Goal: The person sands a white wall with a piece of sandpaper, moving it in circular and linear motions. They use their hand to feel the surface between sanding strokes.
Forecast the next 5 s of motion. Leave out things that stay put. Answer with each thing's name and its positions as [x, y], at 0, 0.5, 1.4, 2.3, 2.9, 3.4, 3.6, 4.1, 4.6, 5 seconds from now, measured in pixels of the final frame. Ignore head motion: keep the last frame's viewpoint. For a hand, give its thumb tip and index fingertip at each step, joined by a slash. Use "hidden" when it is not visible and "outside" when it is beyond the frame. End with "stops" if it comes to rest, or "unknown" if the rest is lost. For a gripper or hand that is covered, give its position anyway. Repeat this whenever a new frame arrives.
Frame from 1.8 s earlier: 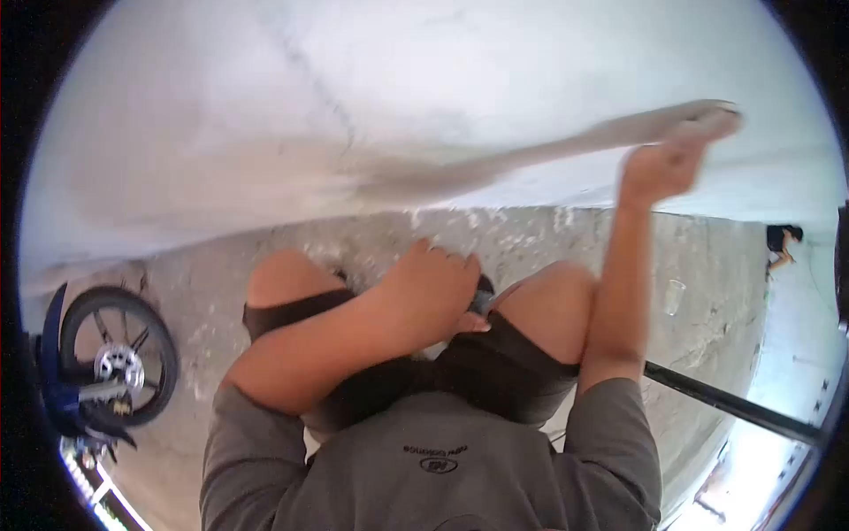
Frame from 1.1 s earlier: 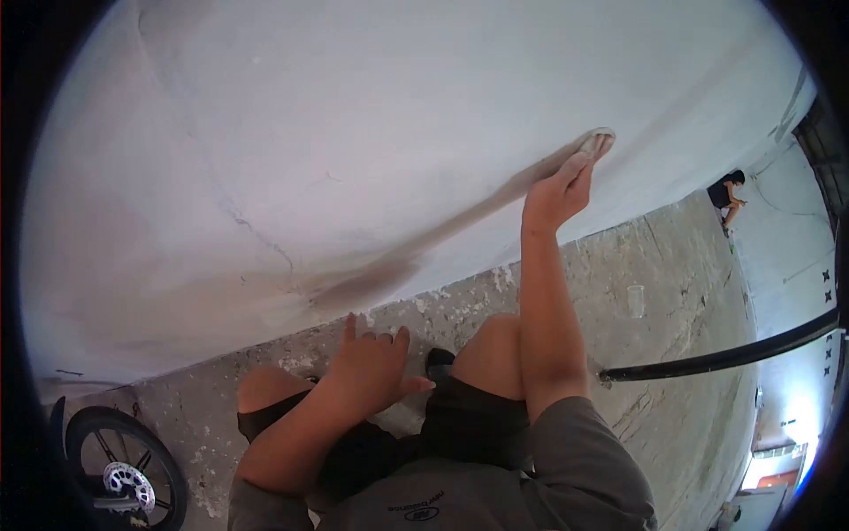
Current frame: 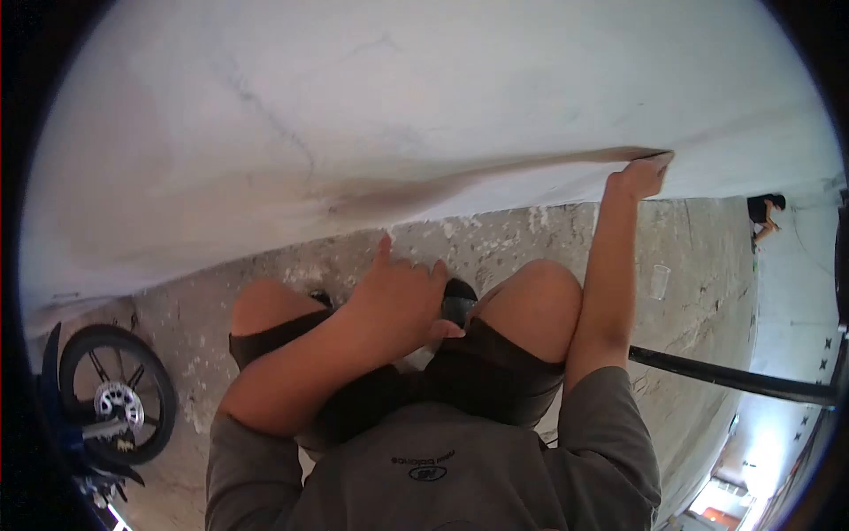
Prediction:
round gray-white sandpaper: [659, 158] [659, 158] [659, 157] [668, 152] [687, 135] [667, 152] [689, 135] [696, 126] [680, 143] [667, 153]
right hand: [676, 153]/[668, 147] [665, 154]/[656, 152] [665, 149]/[658, 146] [680, 149]/[665, 138] [681, 135]/[675, 124] [676, 147]/[671, 138] [688, 142]/[688, 131] [687, 136]/[693, 122] [684, 141]/[688, 129] [668, 151]/[660, 141]

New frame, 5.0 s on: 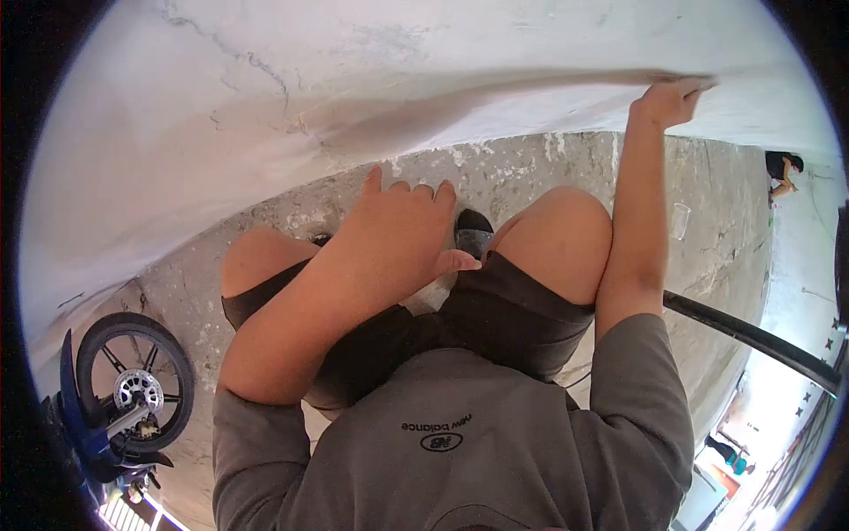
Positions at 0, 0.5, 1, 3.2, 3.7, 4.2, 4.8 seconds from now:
round gray-white sandpaper: [700, 84] [670, 96] [675, 93] hidden hidden hidden [734, 39]
right hand: [702, 81]/[691, 70] [682, 95]/[661, 85] [688, 89]/[669, 84] unknown

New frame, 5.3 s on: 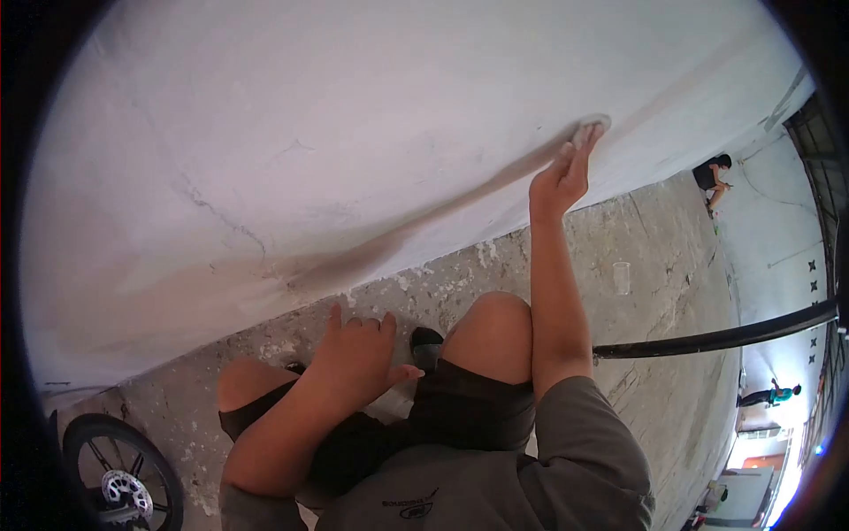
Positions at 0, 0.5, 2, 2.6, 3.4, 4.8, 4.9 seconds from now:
round gray-white sandpaper: [593, 129] [575, 170] [592, 139] [597, 130] [591, 142] [519, 106] [566, 105]
left hand: [416, 377]/[383, 318] [416, 376]/[386, 315] [435, 367]/[428, 332] [424, 342]/[415, 344] [418, 364]/[412, 356] [416, 355]/[410, 348] [405, 349]/[399, 343]
right hand: [568, 144]/[582, 124] [585, 167]/[581, 158] [578, 145]/[590, 130] [583, 142]/[598, 127] [588, 137]/[600, 124] [492, 139]/[508, 102] [544, 123]/[562, 95]

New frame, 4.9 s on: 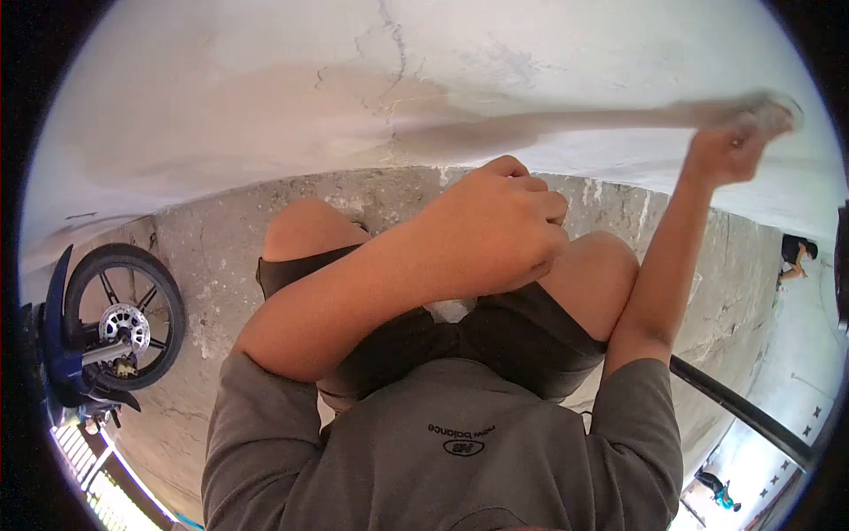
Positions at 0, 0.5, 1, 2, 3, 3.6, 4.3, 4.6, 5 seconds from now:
round gray-white sandpaper: [773, 114] [778, 122] [773, 149] hidden hidden hidden hidden hidden hidden
left hand: [534, 258]/[532, 250] [544, 258]/[546, 242] [554, 258]/[546, 242] [556, 264]/[547, 247] [559, 274]/[552, 260] stops
right hand: [750, 114]/[771, 102] [753, 124]/[774, 112] [753, 135]/[754, 134] [759, 113]/[776, 99] [754, 123]/[766, 121] [765, 106]/[780, 106] [639, 78]/[663, 35] [686, 81]/[720, 53] [689, 76]/[726, 46]

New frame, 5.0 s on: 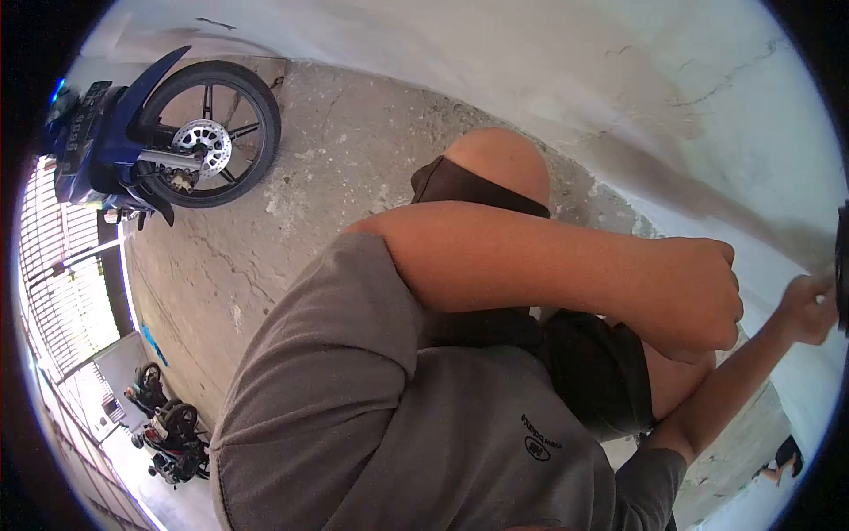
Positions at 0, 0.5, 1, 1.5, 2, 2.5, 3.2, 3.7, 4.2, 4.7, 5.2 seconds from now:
left hand: [695, 346]/[693, 331] [692, 346]/[694, 335] [688, 354]/[693, 341] [674, 369]/[669, 356] [646, 336]/[647, 324] [664, 340]/[668, 323] [678, 340]/[681, 316] [674, 346]/[687, 319] [678, 344]/[693, 317] [678, 344]/[690, 318] [669, 343]/[684, 310]

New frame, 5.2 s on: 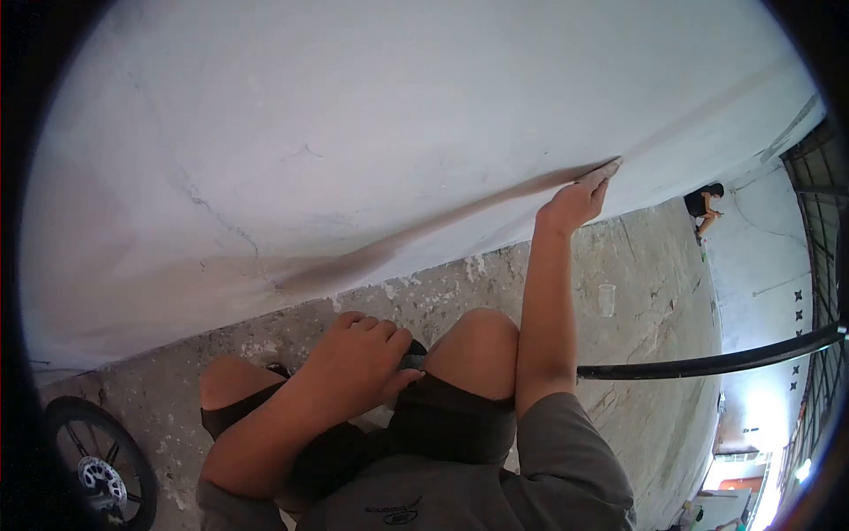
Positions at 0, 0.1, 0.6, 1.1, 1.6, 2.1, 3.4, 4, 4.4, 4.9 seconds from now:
round gray-white sandpaper: [606, 169] [604, 171] [582, 186] [609, 165] [597, 179] [611, 170] [599, 177] [585, 175] [586, 173] [598, 142]
right hand: [603, 172]/[601, 166] [600, 174]/[607, 170] [590, 190]/[588, 182] [606, 169]/[618, 161] [596, 181]/[603, 175] [612, 171]/[615, 162] [592, 173]/[599, 166] [588, 174]/[586, 165] [575, 174]/[584, 165] [565, 162]/[586, 140]

